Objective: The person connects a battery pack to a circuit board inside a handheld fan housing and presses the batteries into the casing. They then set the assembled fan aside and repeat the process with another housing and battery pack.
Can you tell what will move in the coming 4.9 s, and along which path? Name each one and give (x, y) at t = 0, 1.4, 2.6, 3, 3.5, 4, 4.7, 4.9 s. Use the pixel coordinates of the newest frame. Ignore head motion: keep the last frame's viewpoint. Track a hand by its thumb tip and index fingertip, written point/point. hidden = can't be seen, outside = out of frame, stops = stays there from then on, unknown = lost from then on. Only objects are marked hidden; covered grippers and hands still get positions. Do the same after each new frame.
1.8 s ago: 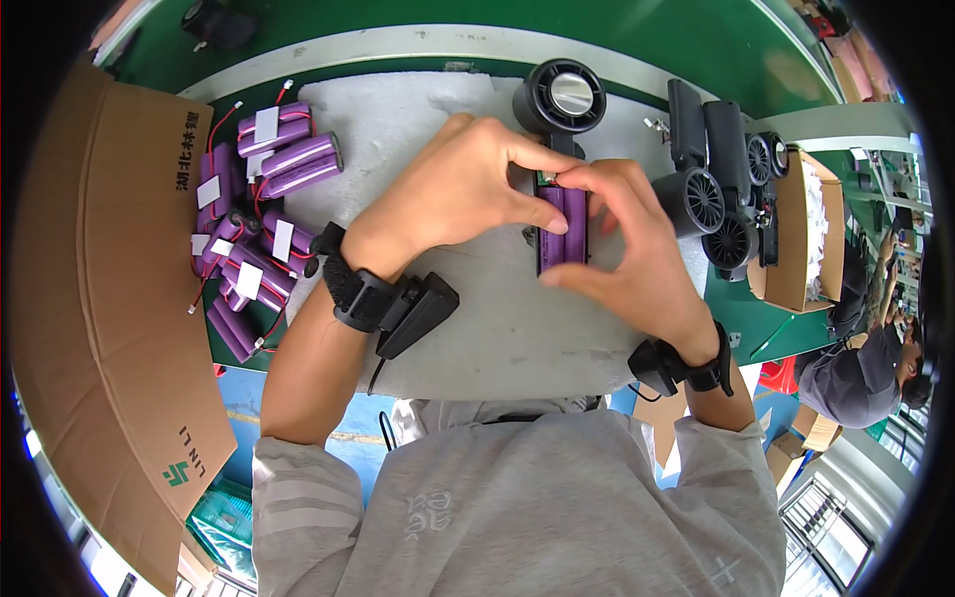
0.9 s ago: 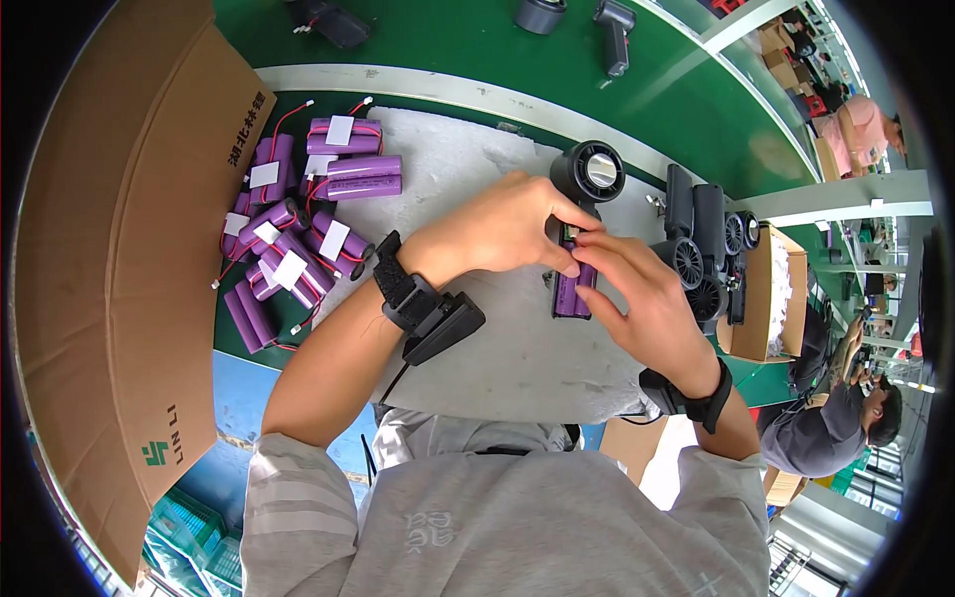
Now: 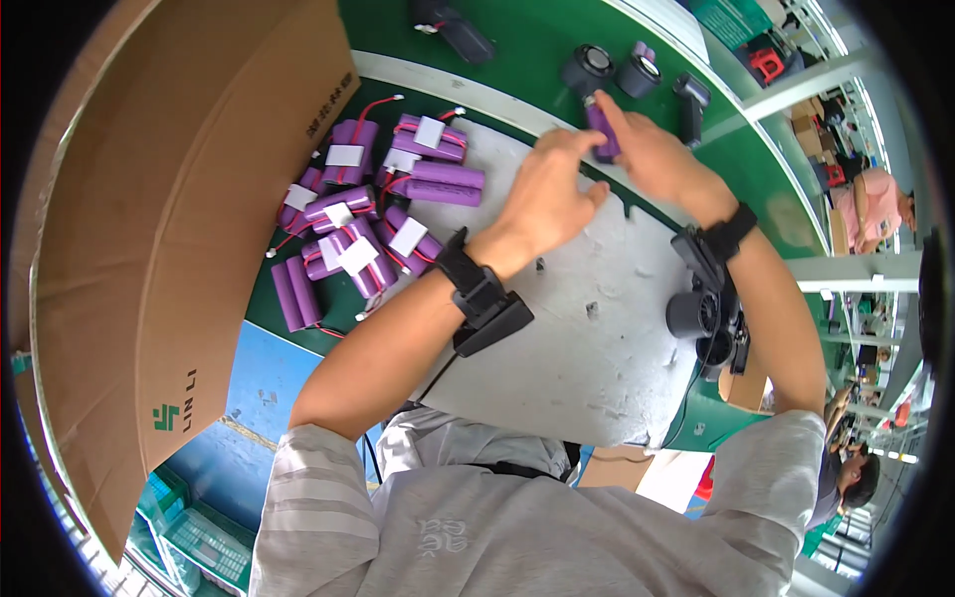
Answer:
black handheld fan housing: (594, 93) (759, 218) stops
purple battery pack: (601, 130) (706, 167) stops
black handheld fan housing: (452, 30) (614, 312) (634, 291) (638, 280) stops
purple battery pack: (445, 184) (445, 184) (686, 311) (649, 322) (643, 327) (635, 329) (632, 324) (640, 325)
left hand: (595, 180)/(596, 130) (611, 299)/(618, 275) (625, 316)/(623, 298) (633, 294)/(638, 284) (639, 298)/(643, 283) (628, 282)/(645, 285) (647, 301)/(653, 295) (650, 302)/(655, 294)
right hand: (618, 166)/(595, 93) (512, 271)/(531, 243) (670, 308)/(677, 293) (641, 301)/(659, 295) (643, 306)/(654, 299) (645, 310)/(655, 303) (647, 309)/(657, 301) (646, 308)/(661, 299)

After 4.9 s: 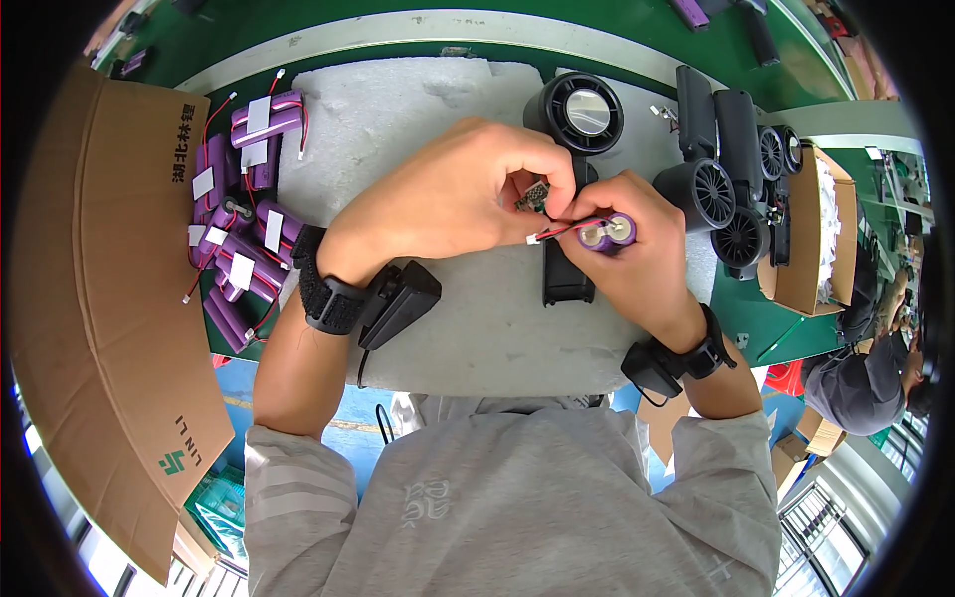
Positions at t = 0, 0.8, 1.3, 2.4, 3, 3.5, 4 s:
purple battery pack: (606, 233) (639, 248) (631, 242) (611, 248) (605, 250) (614, 242) (620, 239)
left hand: (542, 225)/(544, 210) (569, 204)/(551, 204) (545, 205)/(537, 205) (522, 220)/(543, 199) (518, 218)/(542, 189) (522, 214)/(542, 175) (531, 213)/(540, 169)
right hand: (560, 228)/(576, 208) (585, 221)/(588, 215) (580, 206)/(572, 201) (559, 225)/(555, 210) (554, 226)/(555, 217) (565, 218)/(568, 215) (571, 215)/(574, 216)

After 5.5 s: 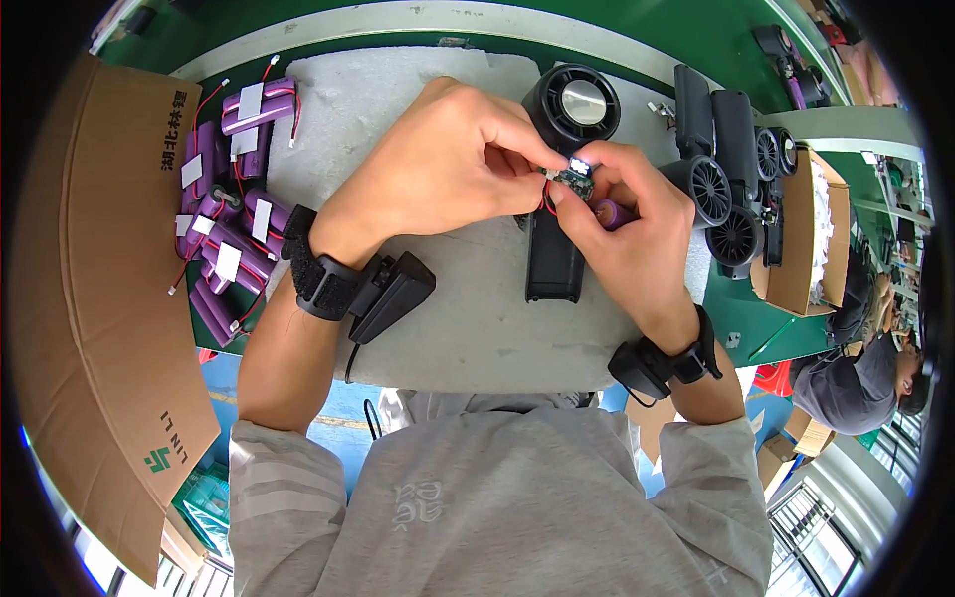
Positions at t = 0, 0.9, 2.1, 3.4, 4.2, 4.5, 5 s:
black handheld fan housing: (563, 179) (550, 175) (543, 177) (554, 174) (531, 148) (510, 159) (506, 173)
purple battery pack: (612, 213) (603, 207) (599, 207) (611, 204) (594, 222) (566, 243) (563, 251)
left hand: (533, 185)/(558, 166) (517, 192)/(538, 151) (521, 198)/(521, 156) (541, 180)/(560, 166) (497, 177)/(544, 147) (487, 191)/(530, 158) (483, 201)/(526, 168)
right hand: (559, 186)/(581, 158) (560, 178)/(570, 166) (553, 184)/(556, 161) (561, 176)/(579, 161) (601, 227)/(586, 198) (603, 275)/(591, 241) (589, 275)/(598, 264)

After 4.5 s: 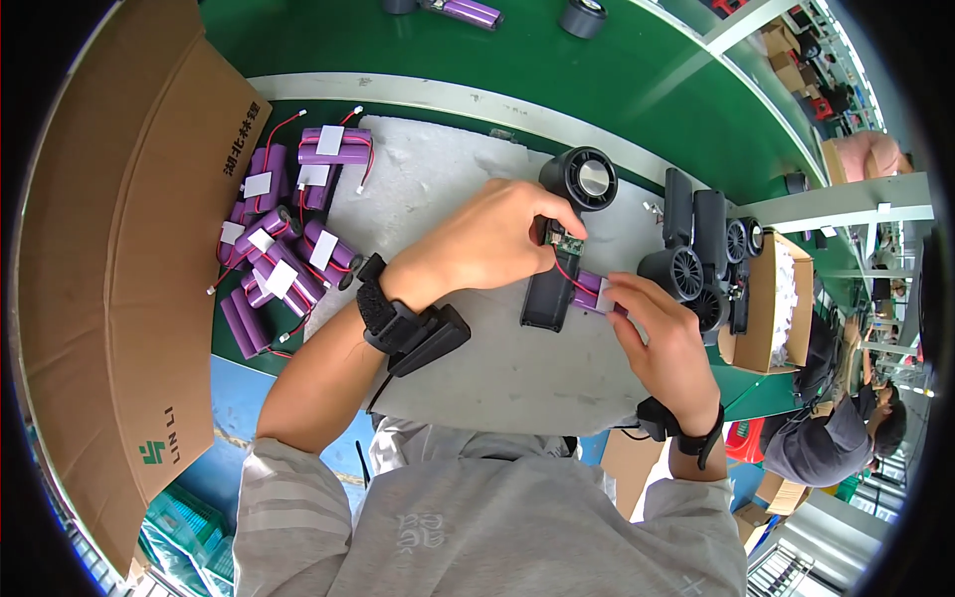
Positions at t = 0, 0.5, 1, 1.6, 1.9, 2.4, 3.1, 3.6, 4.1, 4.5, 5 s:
black handheld fan housing: (563, 236) (558, 247) (559, 247) (555, 251) (553, 251) (548, 252) (551, 256) (561, 256) (548, 259) stops
purple battery pack: (595, 293) (590, 300) (588, 298) (585, 300) (583, 300) (575, 301) (587, 307) (588, 301) (584, 344) (594, 335) (576, 328)
left hand: (546, 254)/(574, 236) (543, 261)/(571, 243) (545, 261)/(575, 242) (543, 260)/(573, 244) (542, 260)/(572, 244) (539, 264)/(565, 248) (539, 265)/(568, 247) (544, 265)/(571, 249) (537, 269)/(560, 247) (549, 275)/(563, 248) (551, 274)/(565, 251)
right hand: (614, 317)/(609, 293) (603, 319)/(609, 311) (601, 322)/(607, 316) (599, 318)/(605, 308) (599, 318)/(603, 306) (598, 314)/(599, 312) (804, 286)/(803, 289) (582, 316)/(582, 270) (589, 334)/(580, 274) (600, 384)/(580, 279) (570, 376)/(576, 278)

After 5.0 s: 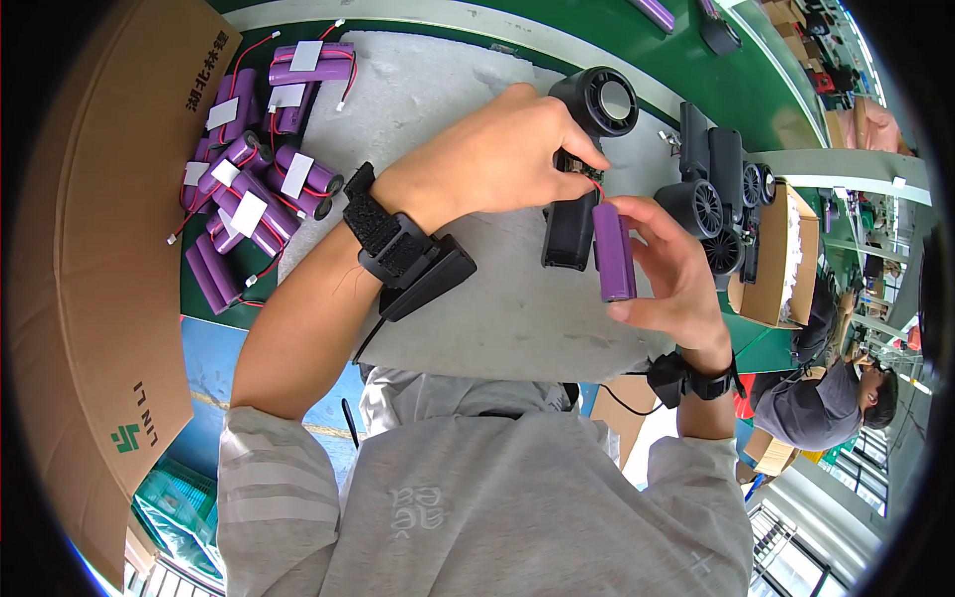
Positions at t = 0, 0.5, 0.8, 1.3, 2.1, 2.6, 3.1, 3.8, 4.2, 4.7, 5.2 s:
black handheld fan housing: (579, 167) (576, 163) (577, 164) (577, 162) (579, 156) (602, 138) (613, 136) outside stops
purple battery pack: (613, 252) (579, 231) (577, 231) (577, 226) (575, 215) (592, 199) (598, 209) (720, 95) (759, 57) stops
left hand: (578, 186)/(593, 161) (574, 176)/(594, 158) (573, 175)/(597, 158) (569, 170)/(598, 157) (564, 202)/(590, 162) (578, 188)/(604, 146) (587, 188)/(614, 146) (537, 126)/(553, 78) (524, 132)/(534, 98) (494, 150)/(509, 110) (484, 156)/(496, 120)
right hand: (606, 313)/(612, 192) (578, 282)/(586, 187) (580, 276)/(584, 201) (579, 275)/(582, 211) (572, 253)/(596, 205) (584, 248)/(605, 159) (586, 259)/(601, 176) outside unknown

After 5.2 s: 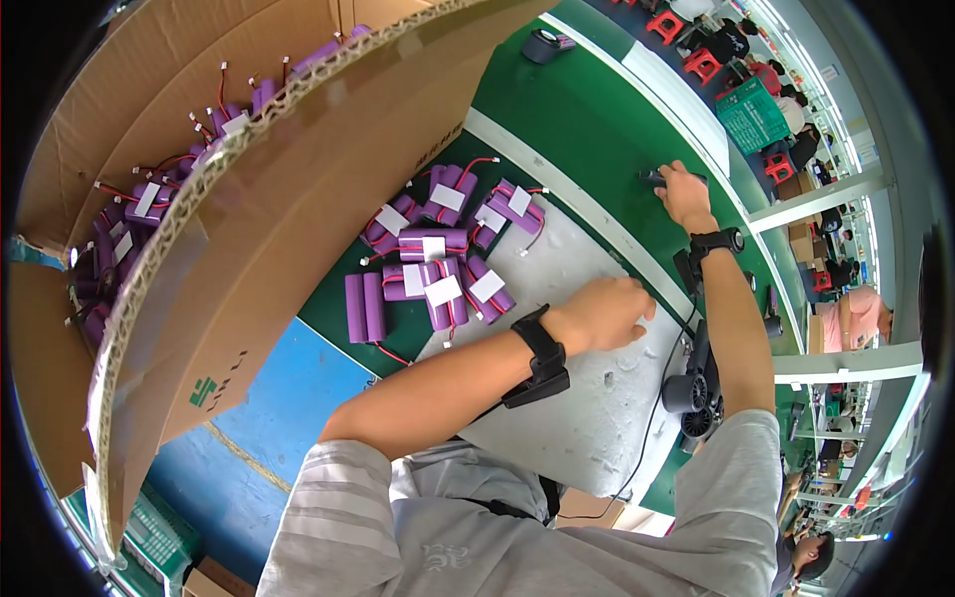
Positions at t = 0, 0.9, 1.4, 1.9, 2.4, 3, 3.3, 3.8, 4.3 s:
black handheld fan housing: (666, 179) (610, 353) (609, 358) (637, 342) (664, 344) (669, 333) (666, 338) stops
purple battery pack: (516, 206) (516, 206) (513, 203) (682, 332) (651, 383) (648, 374) (644, 379) (637, 377) (635, 378)
left hand: (636, 331)/(643, 316) (639, 348)/(647, 323) (618, 343)/(623, 310) (641, 356)/(641, 337) (650, 357)/(652, 344) (658, 346)/(663, 336) (663, 348)/(660, 337) (652, 337)/(659, 337) (654, 345)/(666, 346)
right hand: (662, 190)/(667, 178) (627, 334)/(626, 322) (557, 247)/(545, 240) (736, 310)/(735, 307) (681, 343)/(683, 346) (662, 348)/(677, 348) (658, 354)/(669, 350) stops

